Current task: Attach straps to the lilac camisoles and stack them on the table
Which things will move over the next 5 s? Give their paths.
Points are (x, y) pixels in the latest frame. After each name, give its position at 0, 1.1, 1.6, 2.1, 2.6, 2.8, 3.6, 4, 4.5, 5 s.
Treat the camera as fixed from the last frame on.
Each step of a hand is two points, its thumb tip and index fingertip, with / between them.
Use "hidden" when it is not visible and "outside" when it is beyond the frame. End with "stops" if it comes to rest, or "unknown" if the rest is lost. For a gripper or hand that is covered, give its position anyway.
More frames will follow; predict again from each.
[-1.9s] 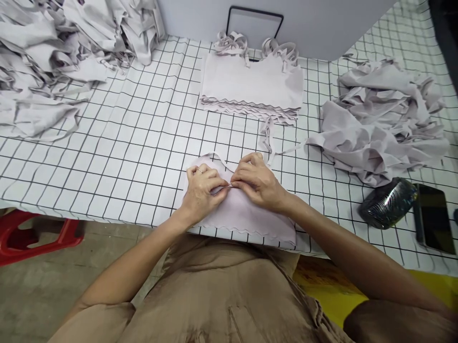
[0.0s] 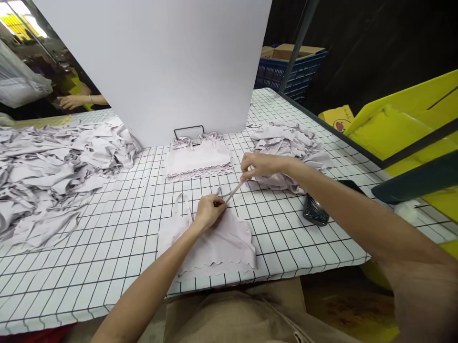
left hand: (225, 205)/(226, 207) (227, 210)/(233, 207) (242, 225)/(239, 215) (228, 226)/(227, 242) (217, 232)/(213, 227) (223, 230)/(218, 225) (226, 235)/(222, 233) (228, 234)/(227, 237) stops
right hand: (239, 181)/(249, 180) (242, 204)/(245, 211) (229, 208)/(234, 218) (225, 228)/(215, 225) (223, 217)/(222, 219) (225, 218)/(225, 221) (233, 232)/(233, 238) (231, 231)/(231, 236) (228, 230)/(227, 234) (228, 230)/(227, 235)

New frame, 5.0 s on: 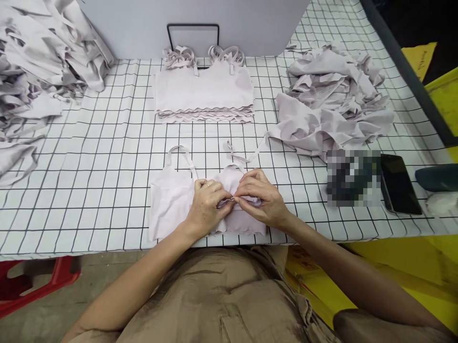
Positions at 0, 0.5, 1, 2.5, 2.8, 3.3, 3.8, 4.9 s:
left hand: (233, 196)/(231, 201) (234, 197)/(230, 203) (231, 196)/(226, 197) (174, 219)/(160, 191) (170, 205)/(163, 178) (288, 114)/(276, 93) unknown
right hand: (236, 197)/(234, 202) (240, 195)/(242, 206) (225, 145)/(248, 152) (240, 222)/(247, 188) (314, 134)/(308, 124) unknown

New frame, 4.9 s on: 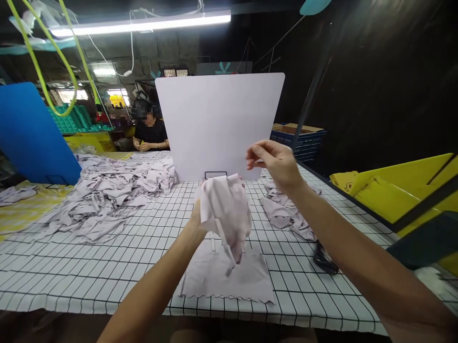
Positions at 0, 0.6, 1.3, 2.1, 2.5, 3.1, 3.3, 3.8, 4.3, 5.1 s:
lilac camisole with scalloped hem: hidden (243, 201) (243, 200) (222, 181) (227, 191) (221, 201) (224, 244) (222, 263) (225, 273) (220, 260)
right hand: (244, 150)/(241, 160) (221, 179)/(228, 183) (267, 178)/(271, 179) (256, 155)/(258, 153) (273, 156)/(274, 161) (258, 200)/(262, 203) (260, 248)/(258, 253) (255, 294)/(244, 269) (207, 206)/(209, 208) (206, 210)/(207, 213)

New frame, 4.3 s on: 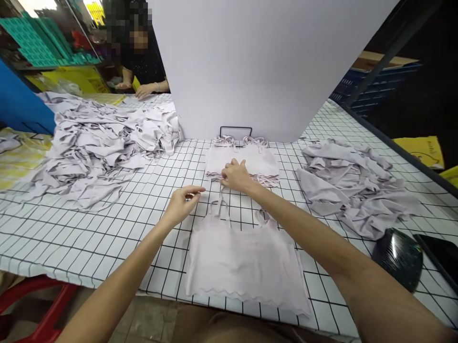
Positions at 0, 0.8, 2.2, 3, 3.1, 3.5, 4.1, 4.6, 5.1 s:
lilac camisole with scalloped hem: (242, 262) (245, 272) (241, 265) (235, 266) stops
left hand: (203, 194)/(206, 191) (226, 193)/(224, 190) (215, 247)/(211, 239) (216, 241)/(215, 245) (216, 241)/(215, 245) (216, 242)/(215, 246) (216, 241)/(215, 246) stops
right hand: (222, 177)/(224, 179) (225, 192)/(225, 196) (221, 227)/(219, 231) (217, 237)/(216, 242) (218, 236)/(218, 242) (216, 237)/(216, 243) (215, 238)/(216, 243) (216, 238)/(216, 243) (220, 235)/(221, 245)

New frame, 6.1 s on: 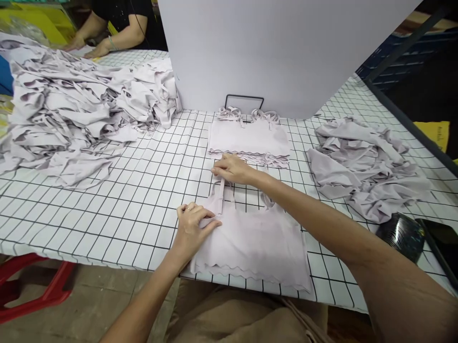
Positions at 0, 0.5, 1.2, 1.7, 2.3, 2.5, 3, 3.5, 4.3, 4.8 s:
lilac camisole with scalloped hem: (249, 246) (245, 238) (258, 243) (264, 246) (260, 243) (261, 243) (275, 254) (274, 256) (268, 251) (253, 244)
left hand: (218, 218)/(213, 217) (234, 252)/(233, 219) (284, 175)/(289, 172) (291, 192)/(284, 188) (294, 206)/(279, 215) (288, 204)/(283, 213) (308, 191)/(328, 201) (307, 205)/(318, 219) (309, 222)/(301, 216) (262, 224)/(258, 218)
right hand: (212, 169)/(217, 177) (269, 259)/(271, 219) (287, 167)/(284, 170) (326, 149)/(330, 148) (307, 198)/(312, 205) (338, 184)/(348, 192) (341, 214)/(322, 214) (323, 200)/(319, 206) (304, 218)/(296, 202) (290, 211)/(287, 215)

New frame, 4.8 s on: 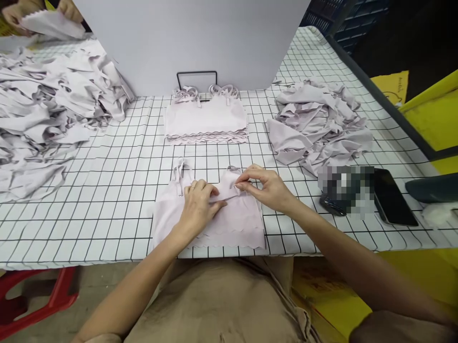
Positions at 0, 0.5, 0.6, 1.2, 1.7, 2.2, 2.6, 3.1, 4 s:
right hand: (237, 183)/(236, 187) (226, 191)/(225, 195) (226, 193)/(226, 197) (222, 197)/(222, 202) (221, 196)/(222, 202) (221, 197)/(221, 202) (221, 197)/(222, 202) (224, 196)/(223, 203) (230, 151)/(234, 156)

